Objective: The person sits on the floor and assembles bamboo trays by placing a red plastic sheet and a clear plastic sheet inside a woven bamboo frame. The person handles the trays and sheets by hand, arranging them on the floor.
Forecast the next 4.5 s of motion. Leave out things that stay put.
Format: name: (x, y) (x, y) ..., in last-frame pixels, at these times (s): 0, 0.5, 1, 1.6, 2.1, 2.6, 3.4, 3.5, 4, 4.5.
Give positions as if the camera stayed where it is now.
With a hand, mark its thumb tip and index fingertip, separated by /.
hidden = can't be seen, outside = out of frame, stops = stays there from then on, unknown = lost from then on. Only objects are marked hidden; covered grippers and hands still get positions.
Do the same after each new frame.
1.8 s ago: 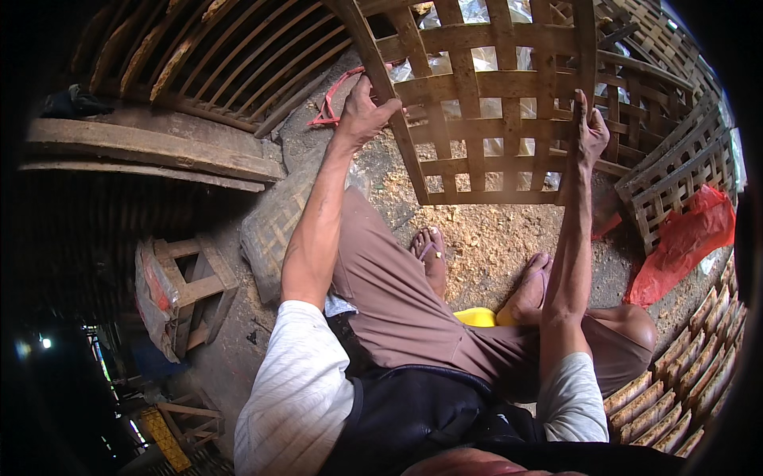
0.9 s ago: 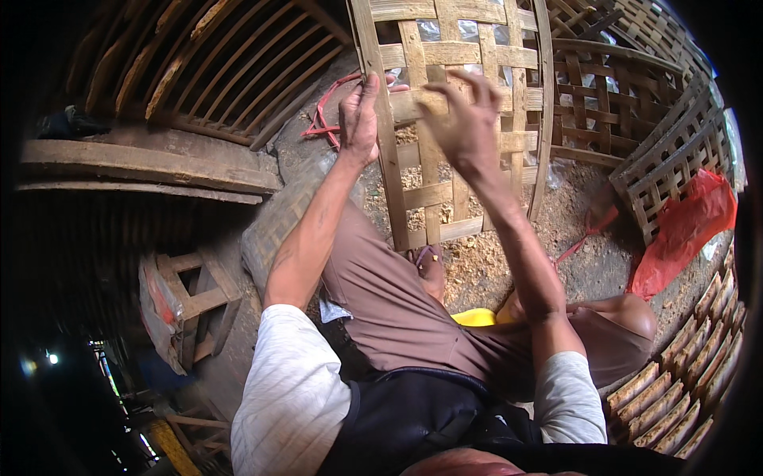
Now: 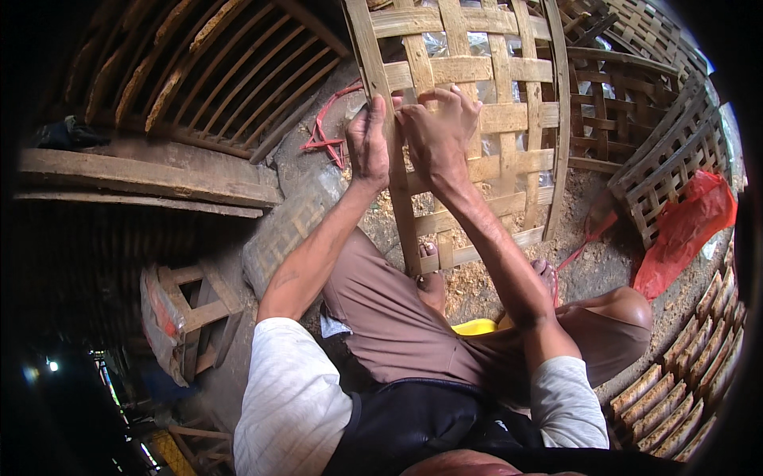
woven bamboo tray: (477, 125) (457, 119) (486, 116) (511, 124) (514, 125) (513, 127) (474, 104) (487, 94) (479, 129) (477, 135)
left hand: (373, 99)/(398, 102) (368, 105)/(392, 107) (381, 109)/(403, 113) (397, 118)/(419, 127) (403, 117)/(423, 128) (400, 118)/(423, 128) (361, 108)/(385, 120) (373, 91)/(394, 103) (380, 94)/(380, 98) (394, 105)/(394, 118)
right hand: (404, 122)/(400, 112) (506, 72)/(504, 79) (602, 77)/(606, 70) (615, 54)/(634, 49) (641, 86)/(658, 87) (644, 84)/(650, 78) (587, 82)/(566, 99) (605, 90)/(584, 105) (589, 103)/(586, 97) (436, 86)/(454, 61)

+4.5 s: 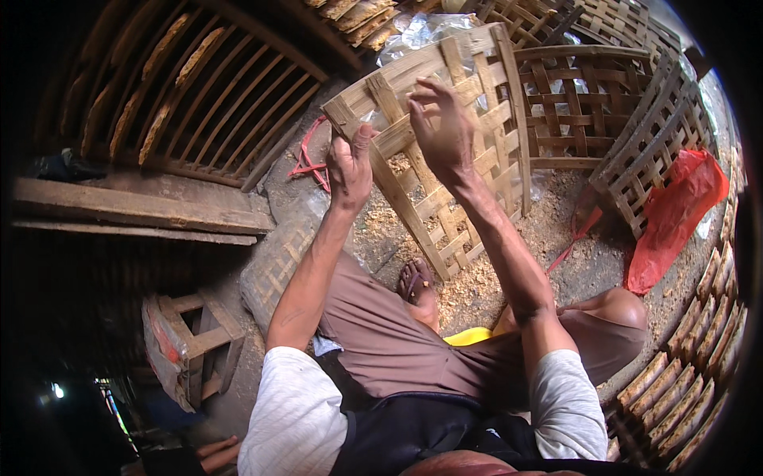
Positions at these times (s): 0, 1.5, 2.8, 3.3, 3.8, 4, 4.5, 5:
woven bamboo tray: (451, 149) (453, 153) (427, 146) (434, 141) (417, 131) (411, 129) (401, 137) (337, 223)
left hand: (368, 127)/(371, 139) (392, 139)/(389, 127) (311, 128)/(319, 121) (311, 126)/(319, 119) (268, 132)/(274, 126) (275, 125)/(277, 118) (312, 154)/(314, 145) (303, 296)/(314, 283)
right hand: (406, 105)/(421, 78) (432, 118)/(431, 107) (486, 114)/(492, 106) (514, 105)/(522, 104) (554, 156)/(560, 165) (566, 147)/(558, 157) (537, 133)/(536, 127) (423, 145)/(423, 150)

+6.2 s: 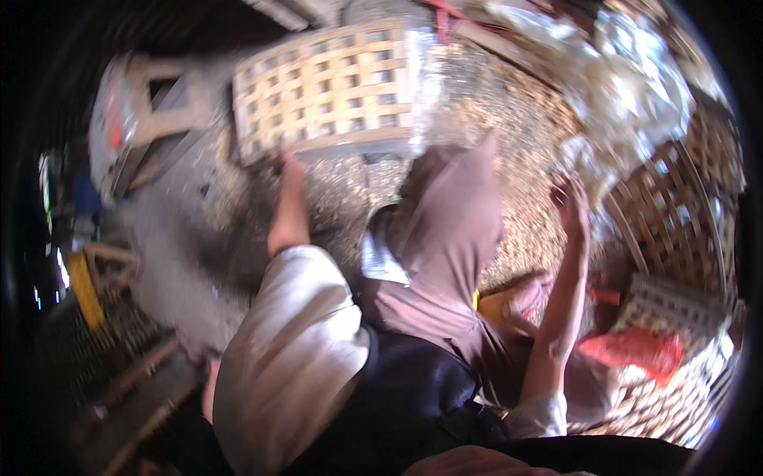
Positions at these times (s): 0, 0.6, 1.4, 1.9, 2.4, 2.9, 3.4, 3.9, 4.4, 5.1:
woven bamboo tray: (324, 90) (560, 244) stops
red plastic sheet: (634, 352) (634, 352) (634, 352) (637, 347) (676, 329) (650, 279) (605, 185) (602, 171) (677, 281) (668, 253)
left hand: (281, 143)/(274, 155) (588, 65)/(591, 38) (577, 188)/(579, 158) (581, 216)/(573, 189) (587, 218)/(597, 185) (593, 155)/(614, 114) (601, 79)/(596, 75) (546, 27)/(540, 21) (663, 172)/(653, 131) (624, 88)/(629, 103)
right hand: (567, 177)/(559, 171) (621, 201)/(612, 198) (629, 290)/(624, 297) (647, 314)/(649, 320) (666, 260)/(667, 257) (635, 149)/(636, 135) (599, 197)/(583, 181) (633, 189)/(630, 176) (613, 152)/(641, 131) (632, 157)/(664, 143)

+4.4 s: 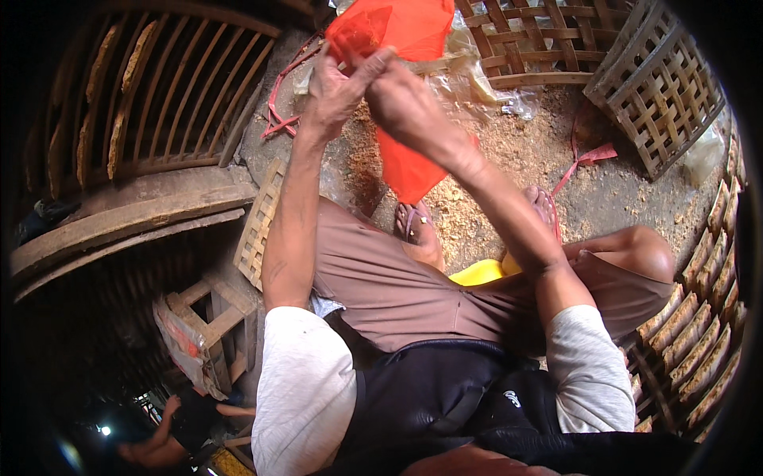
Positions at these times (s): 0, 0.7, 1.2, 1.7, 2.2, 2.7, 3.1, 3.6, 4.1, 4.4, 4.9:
red plastic sheet: (403, 83) (367, 101) (366, 106) (372, 113) (372, 107) (357, 102) (361, 104) (382, 115) (369, 100) (365, 99) (382, 108)
left hand: (372, 50)/(367, 34) (318, 60)/(345, 50) (296, 54)/(338, 41) (305, 54)/(346, 44) (318, 56)/(356, 48) (281, 57)/(316, 40) (286, 56)/(321, 41) (332, 68)/(344, 64) (309, 60)/(310, 62) (294, 57)/(279, 56) (253, 68)/(231, 65)
right hand: (373, 87)/(354, 54) (375, 71)/(360, 35) (372, 86)/(369, 58) (340, 106)/(360, 51) (376, 60)/(402, 30) (342, 115)/(354, 56) (361, 87)/(377, 54) (417, 34)/(410, 23) (434, 51)/(433, 42) (427, 23)/(430, 22) (467, 56)/(467, 43)

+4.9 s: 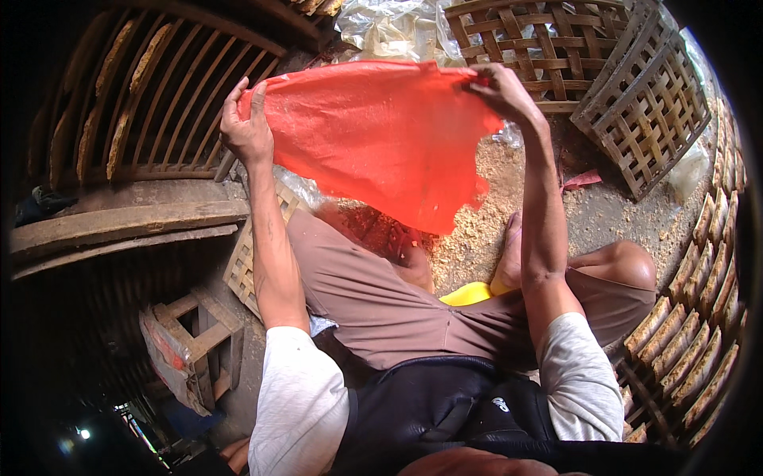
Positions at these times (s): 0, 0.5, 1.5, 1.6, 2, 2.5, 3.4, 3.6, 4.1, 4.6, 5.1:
red plastic sheet: (381, 133) (388, 145) (381, 147) (383, 143) (391, 146) (393, 154) (371, 135) (373, 131) (377, 105) (398, 111) (400, 154)
left hand: (262, 86)/(241, 81) (406, 87)/(396, 66) (355, 76)/(347, 66) (349, 77)/(339, 68) (379, 83)/(368, 72) (376, 92)/(371, 82) (315, 91)/(307, 81) (304, 86)/(296, 77) (253, 79)/(249, 78) (319, 68)/(255, 42) (362, 123)/(363, 117)
right hand: (461, 86)/(462, 74) (411, 84)/(428, 37) (401, 144)/(404, 120) (421, 150)/(424, 124) (389, 109)/(388, 93) (389, 132)/(387, 112) (407, 135)/(413, 123) (422, 130)/(426, 119) (478, 97)/(478, 86) (475, 85)/(470, 85) (465, 105)/(464, 90)

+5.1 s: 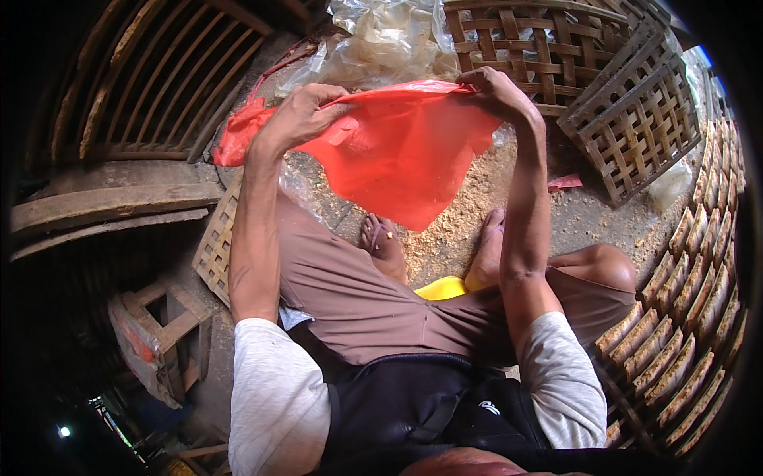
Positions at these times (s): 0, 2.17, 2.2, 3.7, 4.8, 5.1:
red plastic sheet: (387, 143) (371, 124) (371, 125) (356, 100) (390, 115) (384, 122)
left hand: (352, 108)/(353, 102) (345, 78)/(341, 69) (344, 78)/(340, 70) (261, 64)/(249, 54) (365, 75)/(357, 59) (365, 80)/(361, 64)
right hand: (459, 100)/(459, 84) (440, 117)/(444, 110) (439, 114)/(441, 103) (465, 79)/(459, 78) (421, 76)/(428, 51) (390, 116)/(393, 90)

